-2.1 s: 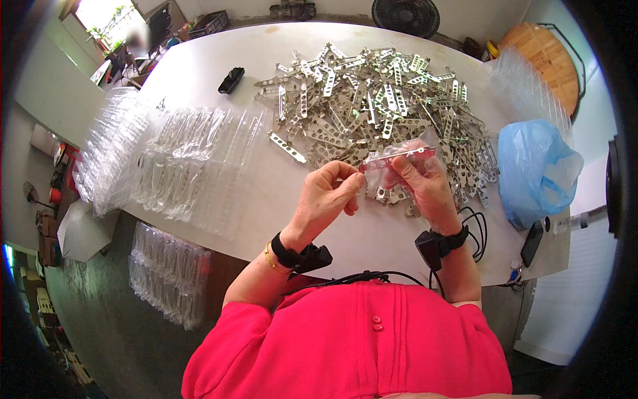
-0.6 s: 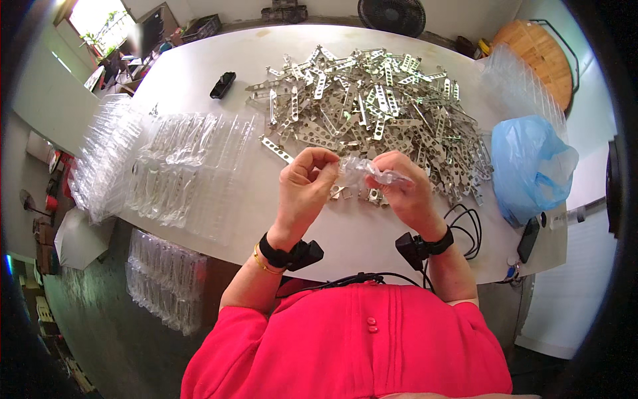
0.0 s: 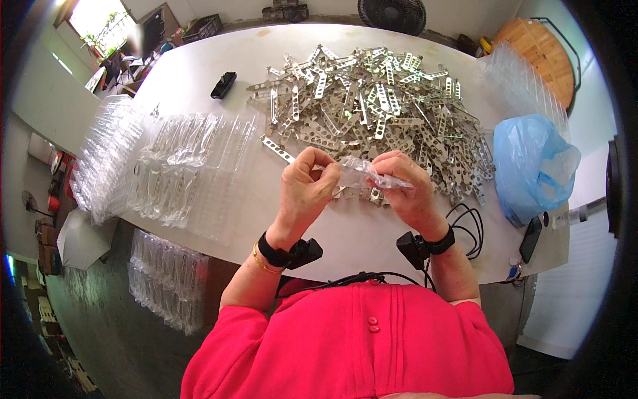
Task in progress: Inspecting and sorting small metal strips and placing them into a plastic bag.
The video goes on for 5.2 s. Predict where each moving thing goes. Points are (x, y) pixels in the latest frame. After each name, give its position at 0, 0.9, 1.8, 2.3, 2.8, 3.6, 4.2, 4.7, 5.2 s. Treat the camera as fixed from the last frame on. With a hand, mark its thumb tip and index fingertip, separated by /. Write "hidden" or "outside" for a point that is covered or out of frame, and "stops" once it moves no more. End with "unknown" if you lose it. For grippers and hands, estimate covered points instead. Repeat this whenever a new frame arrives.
clear plastic bag with a metal strip: (371, 176) (370, 167) (368, 160) (372, 169) (377, 158) (377, 164) (375, 165) (373, 172) (369, 182)
left hand: (336, 163)/(334, 167) (317, 153)/(316, 159) (328, 164)/(322, 167) (333, 164)/(328, 163) (339, 173)/(341, 164) (343, 174)/(342, 172) (339, 176)/(336, 177) (322, 174)/(319, 163) (349, 195)/(350, 191)
right hand: (375, 185)/(375, 172) (380, 172)/(383, 166) (380, 163)/(385, 164) (379, 168)/(382, 167) (393, 155)/(390, 157) (387, 160)/(387, 163) (388, 164)/(384, 164) (382, 170)/(382, 171) (360, 199)/(359, 188)

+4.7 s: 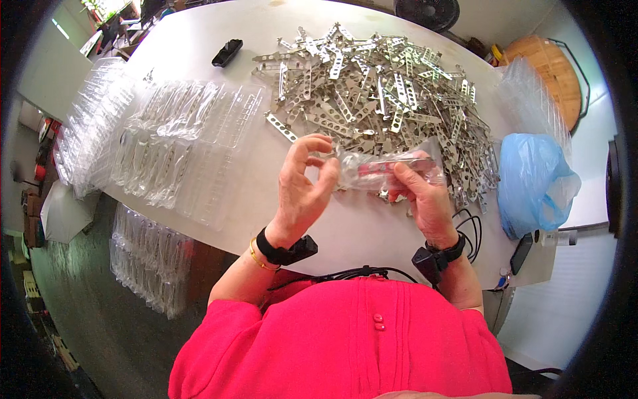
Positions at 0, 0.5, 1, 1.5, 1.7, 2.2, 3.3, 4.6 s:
clear plastic bag with a metal strip: (389, 168) (387, 178) (389, 185) (384, 178) (381, 178) (382, 172) (293, 141) (192, 170)
left hand: (335, 164)/(333, 151) (362, 190)/(362, 185) (364, 194)/(364, 190) (349, 173)/(352, 172) (342, 168)/(345, 171) (343, 164)/(337, 147) (264, 163)/(264, 157) (191, 180)/(191, 179)
right hand: (399, 167)/(398, 167) (375, 196)/(374, 184) (393, 181)/(393, 170) (409, 165)/(409, 160) (409, 165)/(409, 160) (415, 162)/(417, 157) (435, 173)/(435, 166) (470, 180)/(467, 179)

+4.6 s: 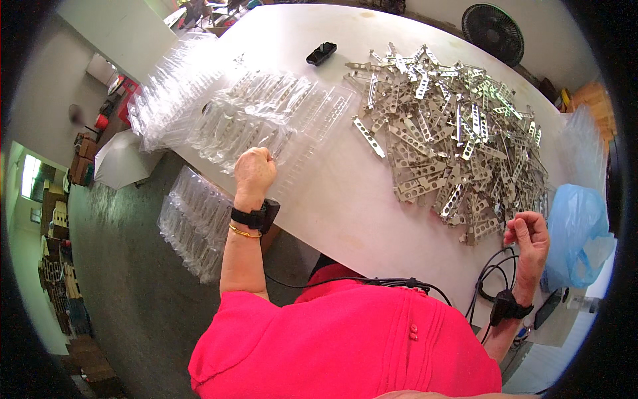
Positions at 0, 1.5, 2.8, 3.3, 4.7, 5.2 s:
left hand: (269, 161)/(268, 160) outside (421, 158)/(421, 140) (416, 159)/(417, 140) (480, 149)/(487, 130) unknown
right hand: (520, 218)/(519, 217) (505, 275)/(505, 280) (487, 290)/(500, 287) (487, 287)/(498, 283) stops

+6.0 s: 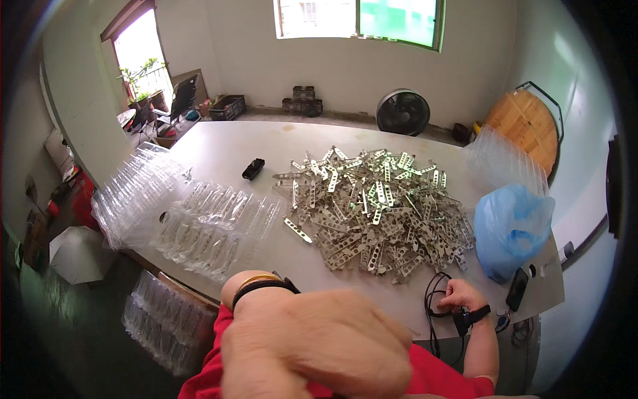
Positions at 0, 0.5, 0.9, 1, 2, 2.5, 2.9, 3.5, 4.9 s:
perforated metal strip: hidden hidden hidden hidden hidden hidden hidden (337, 209) (356, 230)
left hand: outside outside outside outside (348, 185)/(354, 178) (343, 227)/(340, 219) (341, 232)/(339, 224) (339, 216)/(338, 218) (341, 224)/(346, 219)
right hand: (440, 305)/(450, 298) (436, 306)/(448, 298) (437, 307)/(448, 299) (437, 307)/(448, 299) (440, 307)/(450, 300) (427, 265)/(433, 258) (401, 245)/(402, 226) (383, 245)/(387, 231) (379, 234)/(377, 233)

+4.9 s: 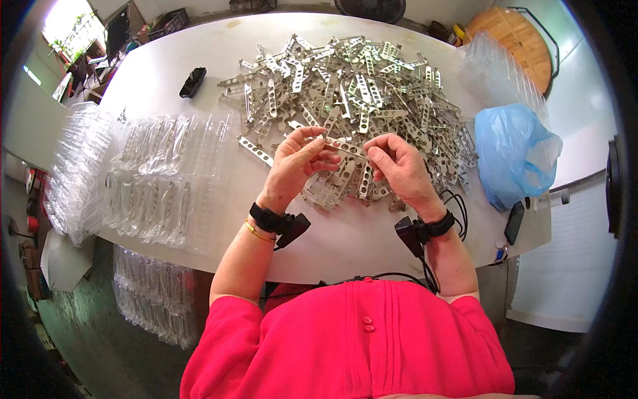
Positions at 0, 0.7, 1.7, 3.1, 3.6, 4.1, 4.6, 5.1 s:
left hand: (317, 138)/(323, 130) (313, 144)/(318, 134) (313, 146)/(320, 138) (313, 143)/(326, 134) (315, 144)/(325, 140) (309, 142)/(320, 145) (312, 148)/(320, 151) (321, 157)/(332, 152)
right hand: (372, 151)/(368, 148) (372, 153)/(371, 140) (370, 151)/(373, 136) (373, 146)/(371, 150) (381, 140)/(373, 146) (389, 135)/(374, 148) (388, 134)/(376, 145) (383, 138)/(380, 148)

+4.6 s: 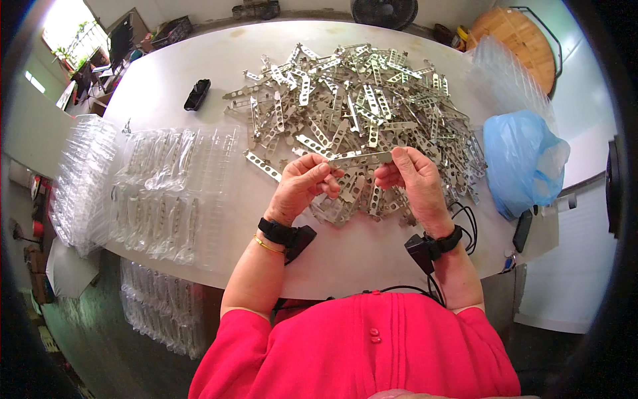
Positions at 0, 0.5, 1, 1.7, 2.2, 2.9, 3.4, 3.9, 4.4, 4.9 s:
perforated metal strip: (360, 157) (361, 163) (355, 165) (330, 168) (330, 160) (332, 157) (332, 163) (339, 169) stops
perforated metal strip: hidden hidden hidden hidden hidden (374, 135) (393, 152) (380, 167) (377, 172) (373, 186)
left hand: (321, 164)/(329, 166) (330, 173)/(341, 167) (341, 178)/(346, 178) (329, 166)/(330, 165) (328, 167)/(330, 169) (329, 167)/(330, 168) (328, 167)/(331, 169) (335, 172)/(338, 174) (337, 176)/(339, 170) (339, 177)/(336, 169)
right hand: (399, 149)/(386, 161) (393, 153)/(391, 164) (388, 155)/(387, 161) (404, 165)/(408, 167) (386, 151)/(387, 147) (383, 140)/(379, 139) (424, 128)/(425, 131) (407, 156)/(410, 151) (402, 167)/(406, 153) (398, 194)/(401, 183)

